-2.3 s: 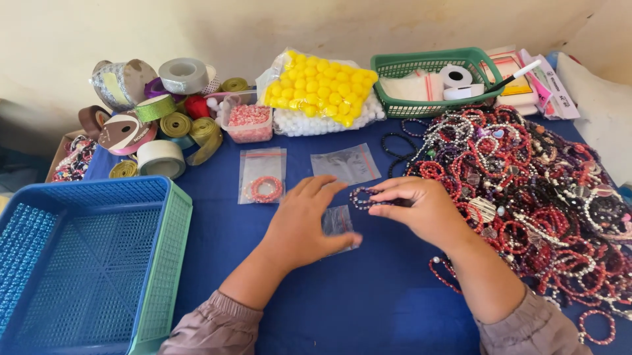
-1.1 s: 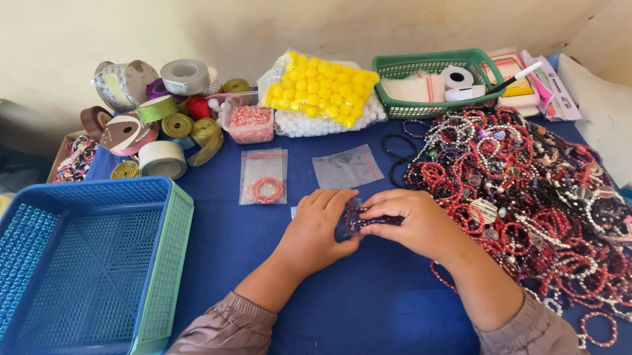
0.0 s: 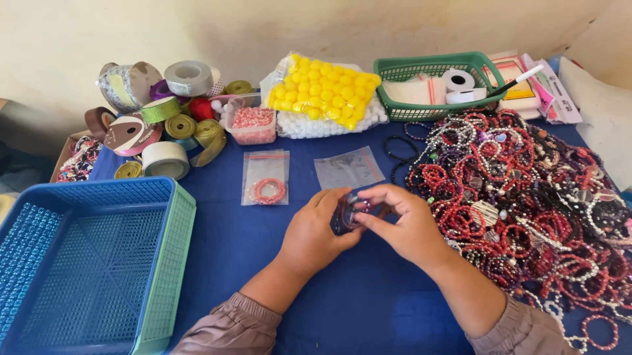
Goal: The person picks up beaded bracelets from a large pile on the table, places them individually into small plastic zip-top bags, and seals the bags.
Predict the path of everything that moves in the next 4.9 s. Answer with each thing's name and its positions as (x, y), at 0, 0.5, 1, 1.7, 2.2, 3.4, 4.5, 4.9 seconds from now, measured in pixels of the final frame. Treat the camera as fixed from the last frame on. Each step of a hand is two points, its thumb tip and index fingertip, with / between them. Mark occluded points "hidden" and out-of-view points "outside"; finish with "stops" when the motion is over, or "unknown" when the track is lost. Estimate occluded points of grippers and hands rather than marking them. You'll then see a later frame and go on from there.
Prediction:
dark purple beaded bracelet: (351, 210) (346, 215) (354, 213) (358, 232) (357, 226) (360, 225) (353, 217) (384, 201)
clear zip-top bag: (345, 215) (343, 217) (355, 221) (352, 227) (348, 220) (357, 221) (356, 212) (387, 195)
left hand: (361, 229)/(347, 190) (362, 230)/(344, 191) (348, 214)/(349, 198) (348, 221)/(345, 213) (351, 221)/(342, 202) (357, 216)/(354, 213) (337, 204)/(334, 199) (318, 184)/(313, 176)
right hand: (361, 220)/(361, 199) (361, 215)/(355, 210) (373, 210)/(368, 202) (372, 218)/(370, 198) (377, 213)/(384, 180) (375, 210)/(373, 206) (383, 201)/(388, 198) (413, 185)/(413, 184)

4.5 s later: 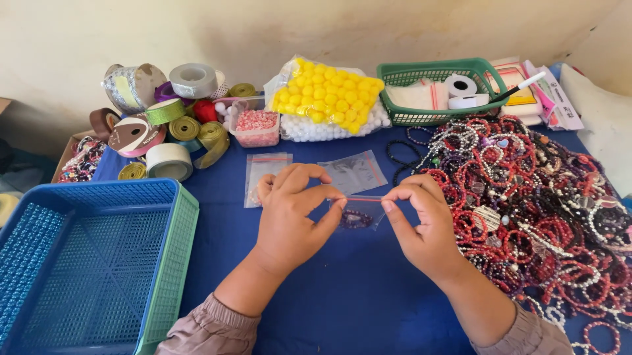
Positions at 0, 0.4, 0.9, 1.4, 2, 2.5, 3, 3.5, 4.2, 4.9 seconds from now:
dark purple beaded bracelet: (357, 218) (387, 203) (350, 218) (306, 195) (271, 183) (274, 185) (274, 191) stops
clear zip-top bag: (359, 213) (390, 197) (359, 210) (308, 180) (273, 175) (274, 177) (273, 185) stops
clear zip-top bag: (354, 173) (354, 173) (354, 173) (354, 173) (354, 173) (354, 173) (354, 173) (357, 173) (390, 253) (433, 266)
left hand: (340, 205)/(337, 201) (322, 185)/(317, 177) (361, 227)/(363, 214) (312, 190)/(314, 179) (262, 189)/(242, 158) (260, 187)/(246, 157) (336, 203)/(334, 180) (382, 199)/(377, 182) (396, 275)/(390, 254) (442, 176)/(446, 167)
right hand: (386, 203)/(391, 199) (416, 187)/(416, 186) (396, 195)/(392, 189) (329, 203)/(330, 193) (295, 182)/(292, 172) (295, 184)/(295, 174) (352, 180)/(353, 171) (419, 186)/(420, 179) (418, 199)/(418, 188) (501, 180)/(499, 170)

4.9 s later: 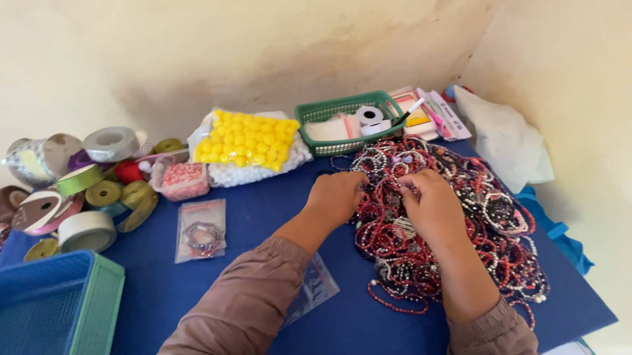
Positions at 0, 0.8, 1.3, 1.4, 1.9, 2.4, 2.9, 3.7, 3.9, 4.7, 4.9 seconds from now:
clear zip-top bag: (309, 289) (309, 289) (309, 289) (309, 289) (309, 289) (309, 289) (307, 280) (284, 287) (290, 254) (314, 233) (306, 234)
red beaded bracelet: hidden (403, 172) (403, 162) (399, 163) (356, 206) (310, 257) (319, 247) (320, 238) stops
left hand: (361, 194)/(363, 184) (394, 174)/(389, 172) (393, 153)/(394, 157) (393, 156)/(395, 158) (353, 194)/(357, 192) (299, 257)/(301, 229) (329, 301)/(303, 247) (291, 260)/(288, 238) (291, 247)/(282, 232) (311, 259)/(312, 251) (309, 256)/(311, 252)
right hand: (404, 191)/(401, 182) (410, 190)/(414, 183) (412, 170)/(417, 162) (404, 174)/(408, 165) (361, 205)/(361, 197) (322, 242)/(321, 235) (331, 231)/(330, 226) (320, 254)/(315, 246) (322, 246)/(319, 241) (312, 262)/(319, 258) (311, 261)/(318, 259)

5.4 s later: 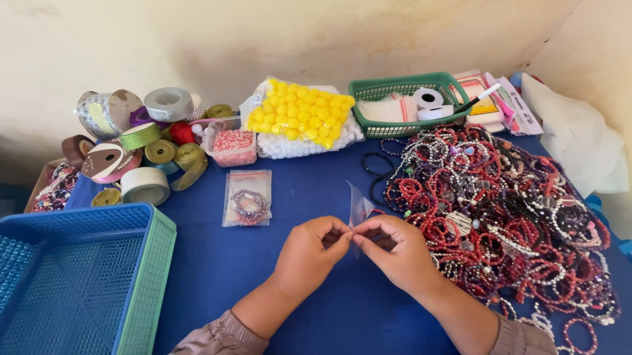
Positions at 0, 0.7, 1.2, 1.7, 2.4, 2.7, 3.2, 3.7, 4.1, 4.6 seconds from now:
clear zip-top bag: (359, 212) (350, 223) (349, 224) (357, 240) (354, 238) (339, 231) (345, 242) (345, 228) (356, 239) (359, 263)
red beaded bracelet: (378, 222) (378, 222) (378, 222) (378, 222) (378, 222) (378, 222) (373, 234) (384, 218) (375, 238) (371, 243)
left hand: (349, 236)/(347, 234) (350, 243)/(343, 244) (359, 246)/(356, 236) (361, 258)/(354, 211) (357, 255)/(355, 222) (344, 251)/(337, 211) (355, 276)/(340, 219) (354, 251)/(343, 204) (368, 261)/(361, 211) (353, 236)/(352, 209)
right hand: (358, 239)/(357, 233) (373, 227)/(378, 222) (370, 235)/(362, 227) (365, 239)/(356, 226) (355, 249)/(352, 233) (380, 232)/(383, 208) (378, 246)/(370, 221) (393, 232)/(393, 223) (372, 249)/(376, 240) (379, 243)/(378, 227)

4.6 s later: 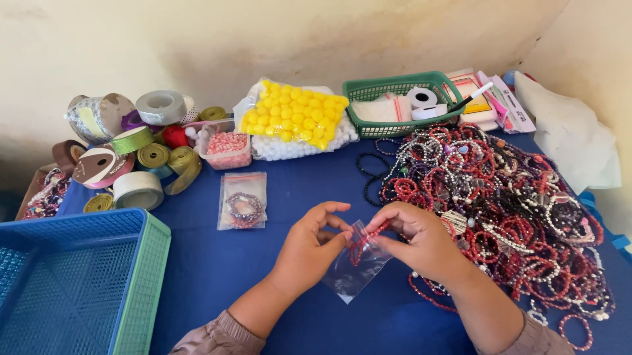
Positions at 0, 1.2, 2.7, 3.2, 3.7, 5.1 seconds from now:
clear zip-top bag: (354, 263) (355, 246) (318, 241) (317, 241) (319, 240) (326, 229)
red beaded bracelet: (366, 244) (358, 256) (326, 243) (326, 245) (328, 245) (337, 235)
left hand: (349, 236)/(348, 209) (339, 225)/(340, 210) (321, 218)/(322, 216) (321, 217)/(323, 216) (319, 217)/(322, 216) (315, 211)/(315, 212)
right hand: (375, 243)/(373, 227) (372, 239)/(365, 231) (334, 211)/(338, 193) (333, 214)/(329, 211) (333, 213)/(334, 214) (337, 212)/(335, 211)

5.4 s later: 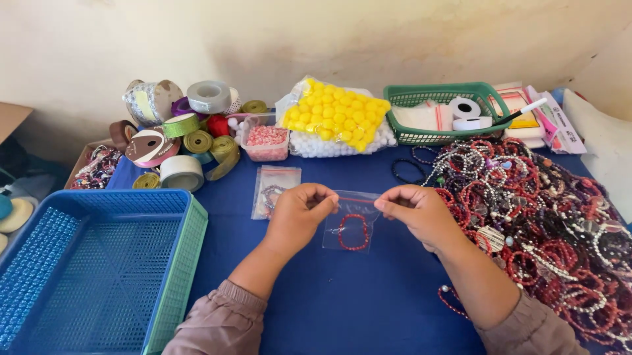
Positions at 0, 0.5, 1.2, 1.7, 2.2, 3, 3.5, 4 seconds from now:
clear zip-top bag: (351, 221) (330, 201) (298, 184) (306, 185) stops
red beaded bracelet: (354, 232) (331, 212) (304, 186) (307, 190) (310, 195) stops
left hand: (335, 198)/(336, 200) (305, 175)/(312, 172) (265, 160)/(265, 157) (358, 181)/(358, 174) (413, 121)/(418, 120) (419, 120)/(422, 116) (424, 108)/(423, 111) (432, 110)/(427, 109)
right hand: (380, 205)/(378, 204) (347, 197)/(358, 192) (316, 180)/(317, 174) (377, 172)/(381, 168) (443, 125)/(445, 122) (434, 119)/(438, 118) (441, 105)/(442, 104) (442, 115)/(440, 114)

